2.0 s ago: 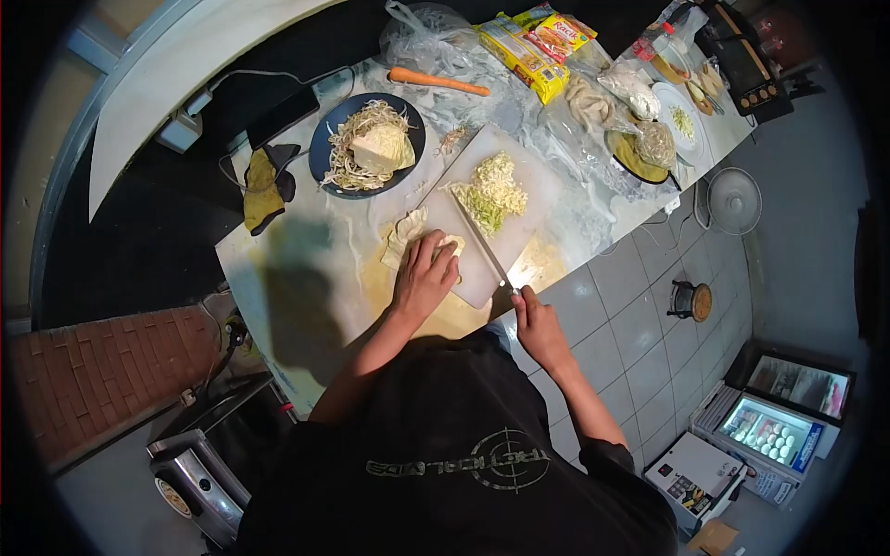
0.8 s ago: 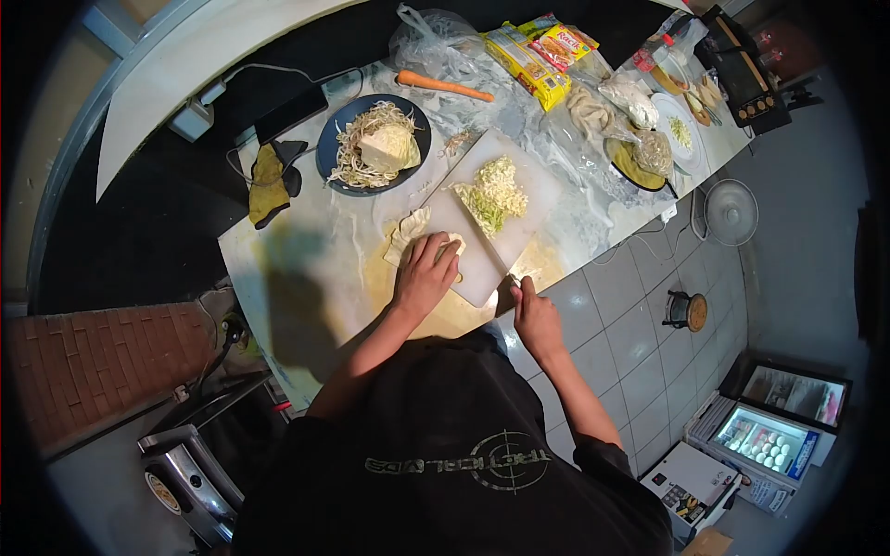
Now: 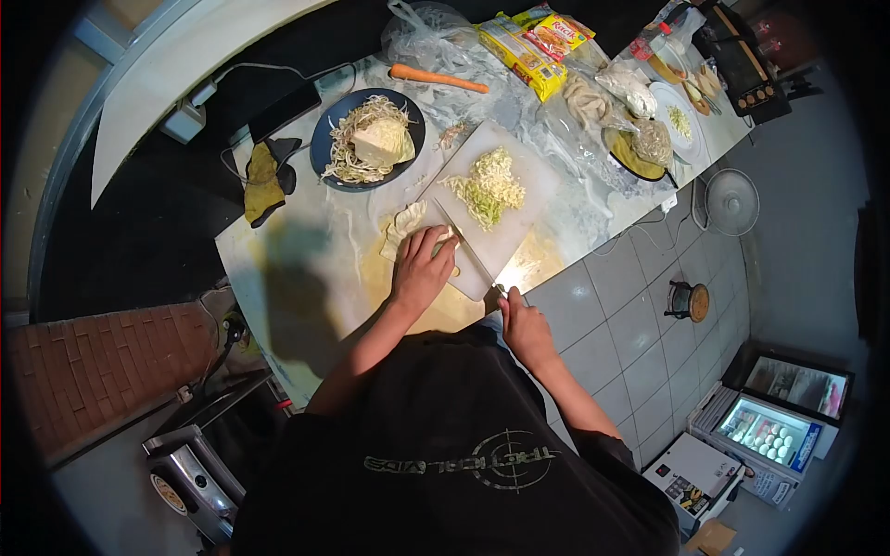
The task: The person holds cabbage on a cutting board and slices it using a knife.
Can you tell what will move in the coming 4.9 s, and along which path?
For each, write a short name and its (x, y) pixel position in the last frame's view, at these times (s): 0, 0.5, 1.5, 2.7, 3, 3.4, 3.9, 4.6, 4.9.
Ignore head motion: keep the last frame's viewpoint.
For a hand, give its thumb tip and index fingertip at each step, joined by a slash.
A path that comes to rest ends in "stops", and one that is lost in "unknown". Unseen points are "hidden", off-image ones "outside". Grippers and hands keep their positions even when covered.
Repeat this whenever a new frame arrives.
kitchen knife: (476, 259) (485, 236) (475, 246) (469, 247) (460, 235) (480, 233) (486, 240) (480, 260) (476, 257)
left hand: (449, 249)/(456, 235) (451, 250)/(451, 237) (454, 253)/(453, 237) (454, 250)/(451, 236) (454, 250)/(450, 235) (454, 252)/(450, 231) (482, 235)/(472, 204) (453, 247)/(457, 229) (451, 246)/(456, 228)
right hand: (500, 298)/(512, 298) (504, 274)/(514, 280) (496, 284)/(509, 286) (494, 285)/(508, 287) (489, 273)/(504, 272) (505, 272)/(523, 274) (509, 277)/(527, 279) (499, 302)/(502, 312) (494, 302)/(502, 308)

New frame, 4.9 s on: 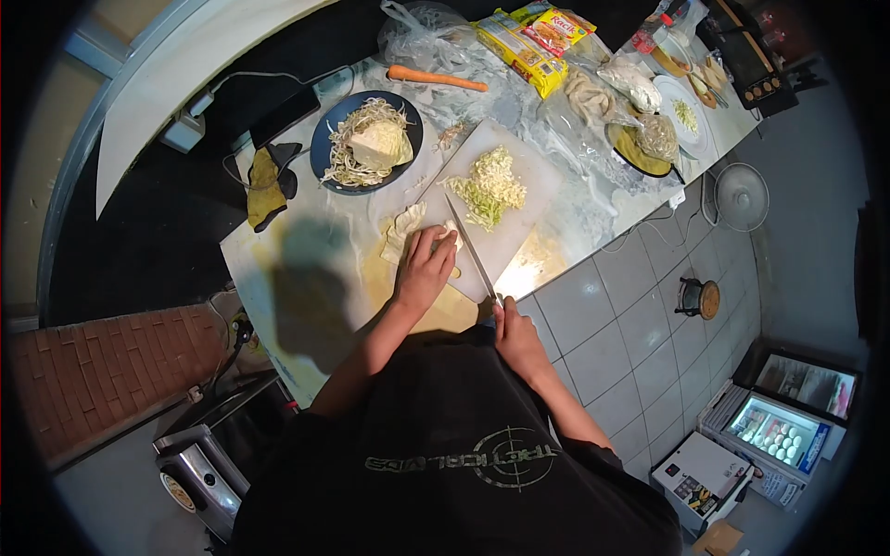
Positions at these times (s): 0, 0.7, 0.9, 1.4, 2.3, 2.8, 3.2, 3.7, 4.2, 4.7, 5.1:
kitchen knife: (477, 259) (486, 237) (480, 246) (474, 248) (485, 239) (478, 246) (471, 244) (481, 237) (476, 243) (469, 239) (482, 237)
right hand: (495, 304)/(504, 309) (507, 277)/(516, 284) (502, 285)/(508, 295) (495, 289)/(506, 296) (506, 283)/(515, 288) (500, 286)/(507, 290) (491, 282)/(504, 284) (503, 277)/(514, 284) (499, 282)/(509, 288) (491, 278)/(505, 279) (504, 275)/(516, 279)

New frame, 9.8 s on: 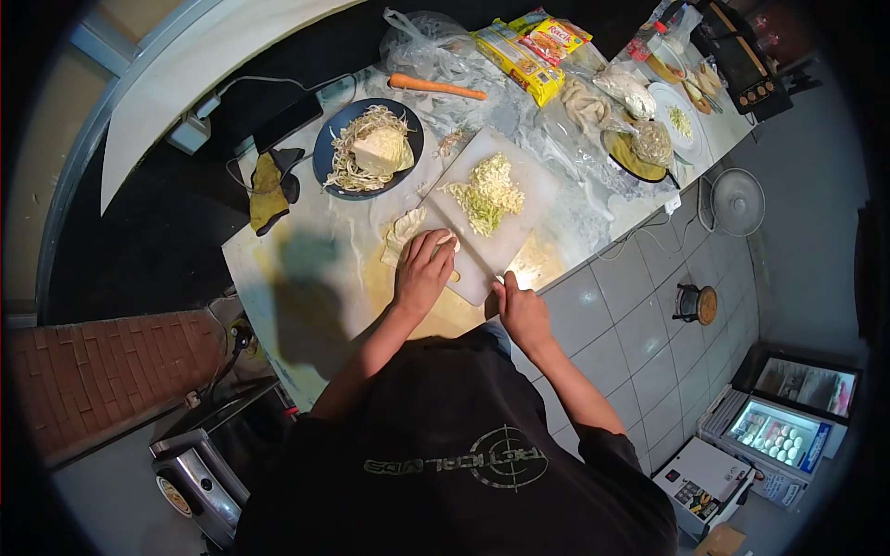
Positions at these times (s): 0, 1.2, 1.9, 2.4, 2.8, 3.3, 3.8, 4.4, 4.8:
kitchen knife: (470, 246) (473, 252) (461, 245) (475, 249) (473, 252) (471, 252) (463, 247) (495, 241) (489, 252)
left hand: (448, 252)/(453, 239) (447, 251)/(452, 238) (447, 252)/(452, 238) (444, 250)/(452, 236) (445, 249)/(450, 236) (445, 249)/(449, 237) (445, 250)/(447, 239) (458, 242)/(455, 227) (464, 231)/(459, 221)
right hand: (494, 282)/(509, 285) (498, 289)/(504, 296) (486, 282)/(502, 282) (498, 285)/(508, 295) (498, 289)/(506, 298) (495, 288)/(505, 295) (491, 287)/(507, 287) (514, 277)/(507, 299) (510, 287)/(511, 303)

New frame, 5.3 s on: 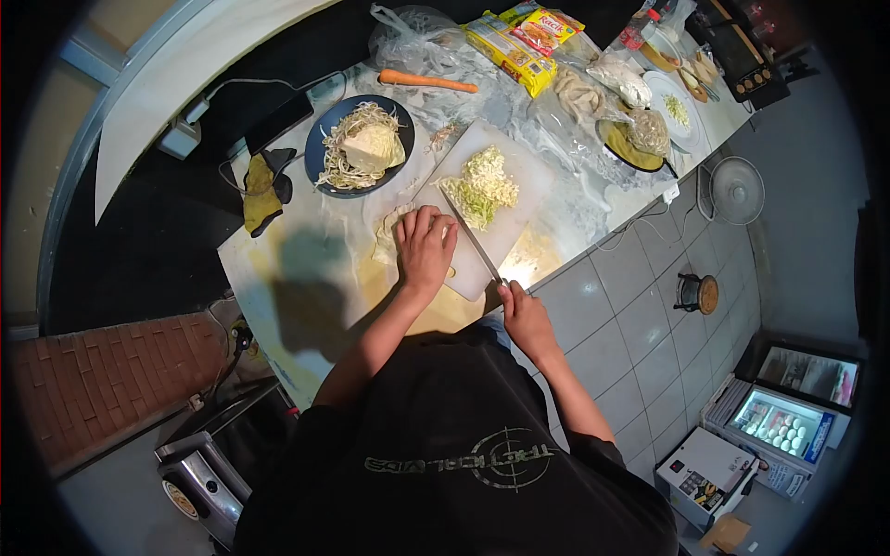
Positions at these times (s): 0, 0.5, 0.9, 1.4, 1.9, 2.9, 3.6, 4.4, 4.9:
left hand: (454, 226)/(450, 221) (452, 225)/(448, 222) (452, 225)/(449, 222) (445, 230)/(444, 221) (439, 240)/(432, 228) (446, 242)/(442, 231) stops

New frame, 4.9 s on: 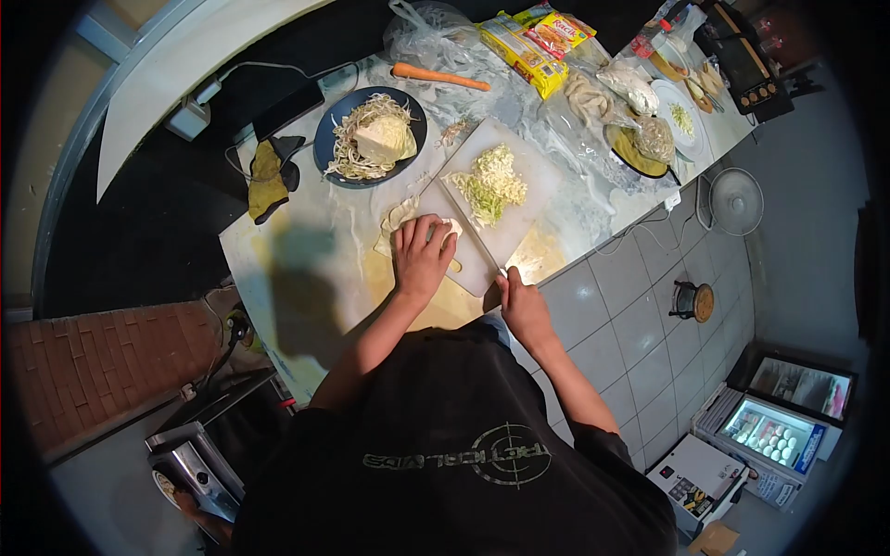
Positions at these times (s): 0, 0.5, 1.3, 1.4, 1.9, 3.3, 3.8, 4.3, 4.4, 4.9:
right hand: (498, 276)/(511, 280) (495, 288)/(502, 297) (503, 279)/(510, 289) (500, 281)/(507, 292) (490, 281)/(502, 286) (502, 279)/(511, 288) (495, 272)/(509, 275) (501, 286)/(510, 291) (499, 286)/(508, 291) (498, 270)/(511, 274)

